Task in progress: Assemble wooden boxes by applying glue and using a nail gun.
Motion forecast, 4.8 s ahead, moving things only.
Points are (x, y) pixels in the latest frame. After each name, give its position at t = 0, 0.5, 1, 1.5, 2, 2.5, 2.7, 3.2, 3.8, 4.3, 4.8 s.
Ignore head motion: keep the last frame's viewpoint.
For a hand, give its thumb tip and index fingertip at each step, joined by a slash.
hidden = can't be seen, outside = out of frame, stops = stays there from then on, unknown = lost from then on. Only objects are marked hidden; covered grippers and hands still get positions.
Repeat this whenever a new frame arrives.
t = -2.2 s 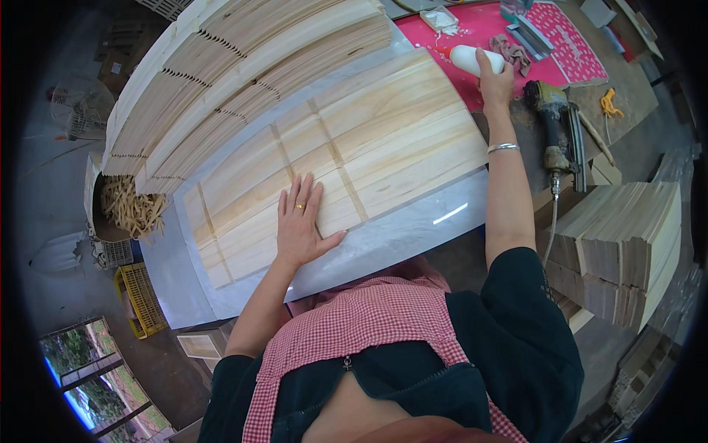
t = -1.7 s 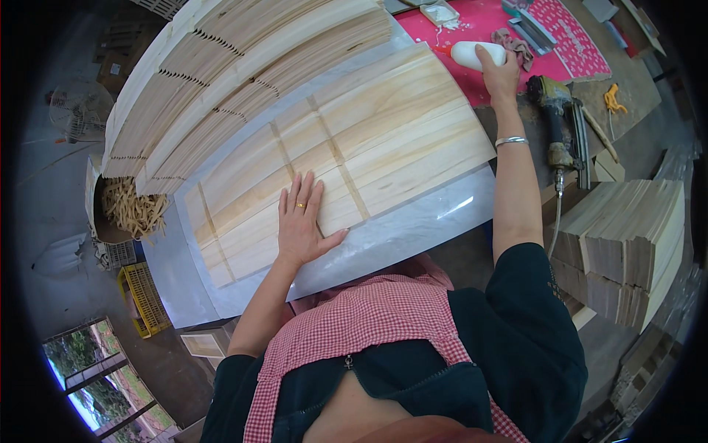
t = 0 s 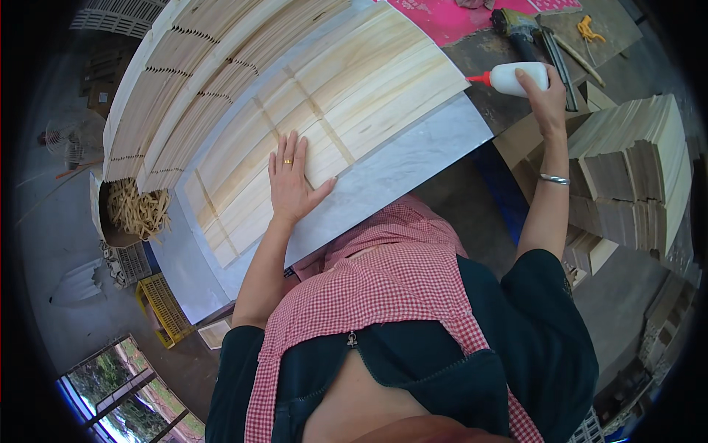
white glue bottle with red nozzle: (515, 79) (392, 57) (316, 65) (361, 138) (377, 150) (282, 95) (276, 98) (325, 179) (313, 192) (216, 167) (226, 198)
right hand: (519, 71)/(529, 69) (392, 51)/(409, 45) (311, 64)/(334, 47) (361, 141)/(375, 115) (373, 146)/(385, 121) (275, 98)/(299, 75) (271, 99)/(293, 76) (323, 183)/(334, 156) (307, 194)/(319, 169) (210, 173)/(224, 147) (223, 204)/(229, 180)

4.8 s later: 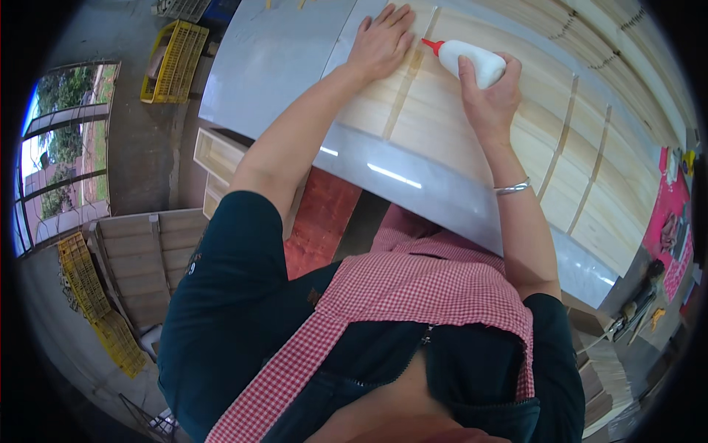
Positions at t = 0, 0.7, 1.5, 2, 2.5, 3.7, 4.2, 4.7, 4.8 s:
white glue bottle with red nozzle: (469, 62) (423, 158) (669, 194) (670, 168) (670, 175) (671, 178) (669, 185) stops
left hand: (407, 39)/(407, 15) (391, 67)/(397, 39) (380, 54)/(385, 31) (351, 79)/(347, 57) (342, 96)/(337, 73) unknown
right hand: (461, 62)/(495, 59) (419, 154)/(449, 138) (660, 190)/(665, 206) (663, 166)/(667, 156) (656, 164)/(648, 136) (661, 181)/(664, 171) (647, 160)/(648, 141) (639, 184)/(641, 177) (638, 192)/(641, 185)

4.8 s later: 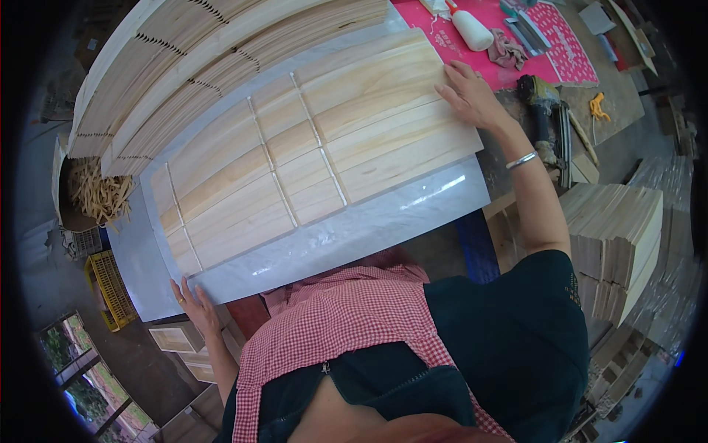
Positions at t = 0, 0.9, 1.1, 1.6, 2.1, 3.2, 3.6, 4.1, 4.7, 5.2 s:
white glue bottle with red nozzle: (471, 30) (476, 38) (475, 53) stops
grooved wooden box-side strip: (312, 202) (312, 202) (312, 202) (304, 239) (302, 237) (305, 241) (281, 203) (308, 256) (319, 257) (319, 264)
flat grooved wooden strip: (301, 173) (301, 173) (301, 173) (279, 247) (242, 338) stops
right hand: (442, 86)/(447, 72) (491, 51)/(498, 45) (418, 162)/(416, 123) (418, 243)/(401, 217) (422, 239)/(405, 219) (439, 228)/(431, 213) (350, 254)/(335, 235) (305, 318)/(303, 311) (310, 318)/(314, 313) (288, 335)/(271, 333)

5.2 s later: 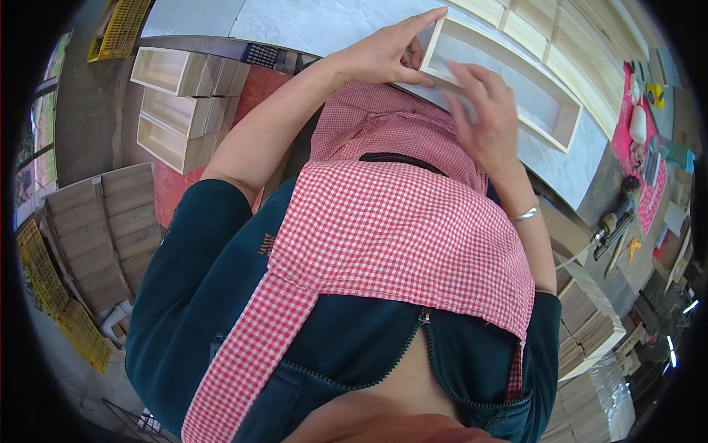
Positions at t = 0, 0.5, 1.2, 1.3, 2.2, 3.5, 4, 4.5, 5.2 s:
grooved wooden box-side strip: (500, 83) (499, 83) (518, 71) (515, 55) (586, 93) (628, 122) (645, 137) (664, 149) (665, 151)
pneumatic nail gun: (623, 210) (623, 210) (623, 210) (623, 210) (645, 192) hidden (643, 243) stops
left hand: (425, 82)/(438, 25) (419, 80)/(433, 17) (433, 58)/(460, 2) (431, 36)/outside (604, 96)/(599, 44) (643, 140)/(630, 77) (656, 159)/(650, 95) (652, 138)/(688, 135) (665, 156)/(675, 149)
right hand: (453, 95)/(453, 69) (421, 86)/(422, 67) (517, 76)/(540, 56) (608, 123)/(628, 120) (642, 195)/(640, 198) (659, 166)/(675, 160) (663, 162)/(676, 161) unknown

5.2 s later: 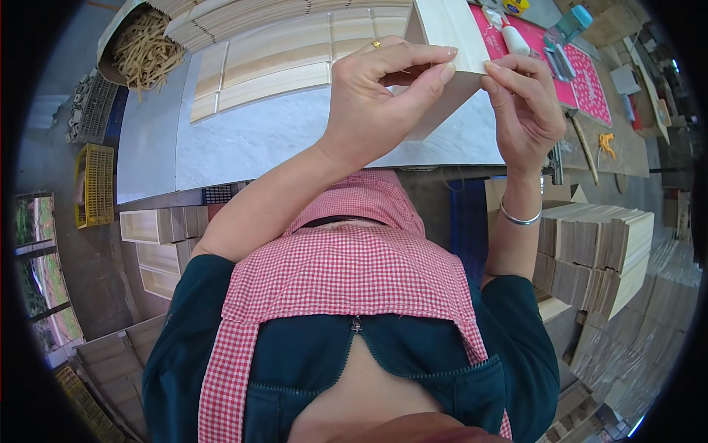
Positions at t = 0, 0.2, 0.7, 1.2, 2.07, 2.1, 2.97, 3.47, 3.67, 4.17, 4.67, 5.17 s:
grooved wooden box-side strip: (447, 75) (450, 75) (445, 67) (436, 74) hidden hidden (406, 104) (401, 103) (400, 103) (400, 101) (400, 101) (357, 86)
pneumatic nail gun: (552, 161) (552, 161) (552, 161) (532, 109) (541, 95) (541, 94) (463, 85) (430, 90) (427, 89) (414, 92) (372, 93) (517, 42)
left hand: (445, 81)/(453, 60) (435, 74)/(451, 54) (431, 71)/(467, 64) (412, 84)/(444, 74) unknown
right hand: (482, 80)/(486, 68) (484, 78)/(488, 66) (507, 87)/(520, 64) (532, 130)/(539, 129) (527, 136)/(554, 119) (528, 136)/(554, 119) (471, 129)/(515, 110) (458, 126)/(503, 112) (459, 128)/(503, 114) (462, 133)/(506, 88) (451, 111)/(496, 99) (541, 61)/(562, 70)

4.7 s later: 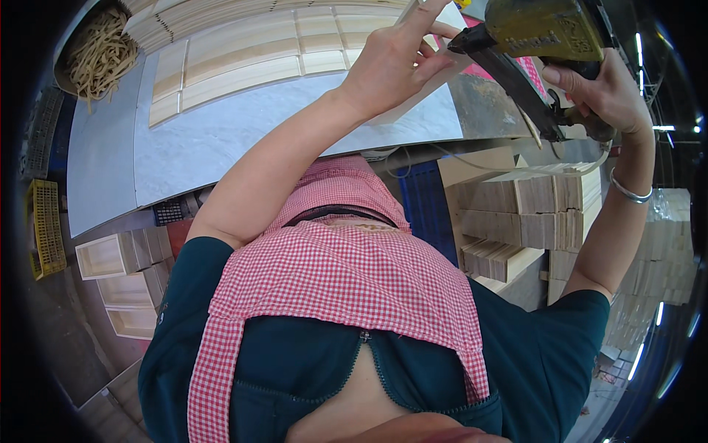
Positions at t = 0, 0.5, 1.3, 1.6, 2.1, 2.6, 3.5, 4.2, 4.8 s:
white glue bottle with red nozzle: (463, 31) (463, 31) (463, 31) (463, 31) (464, 20) outside (289, 97) (281, 68) (322, 59)
grooved wooden box-side strip: (428, 72) (399, 55) (305, 94) (310, 71) (295, 101) (279, 103) (273, 96) (278, 91) (288, 80)
pneumatic nail gun: (541, 49) (551, 37) (468, 70) (455, 70) stops
left hand: (448, 63)/outside (398, 48)/outside (241, 135)/(239, 126) (258, 111)/(252, 86) (300, 128)/(301, 116) (286, 129)/(287, 116) (305, 140)/(303, 126) (306, 132)/(305, 120) (312, 125)/(310, 115)
right hand: (542, 68)/(547, 67) (548, 47)/(555, 53) (471, 84)/(487, 80) (462, 48)/(472, 47) (450, 23)/(466, 31) (448, 3)/(455, 11) (288, 101)/(292, 72) (278, 76)/(285, 46) (318, 64)/(329, 39)

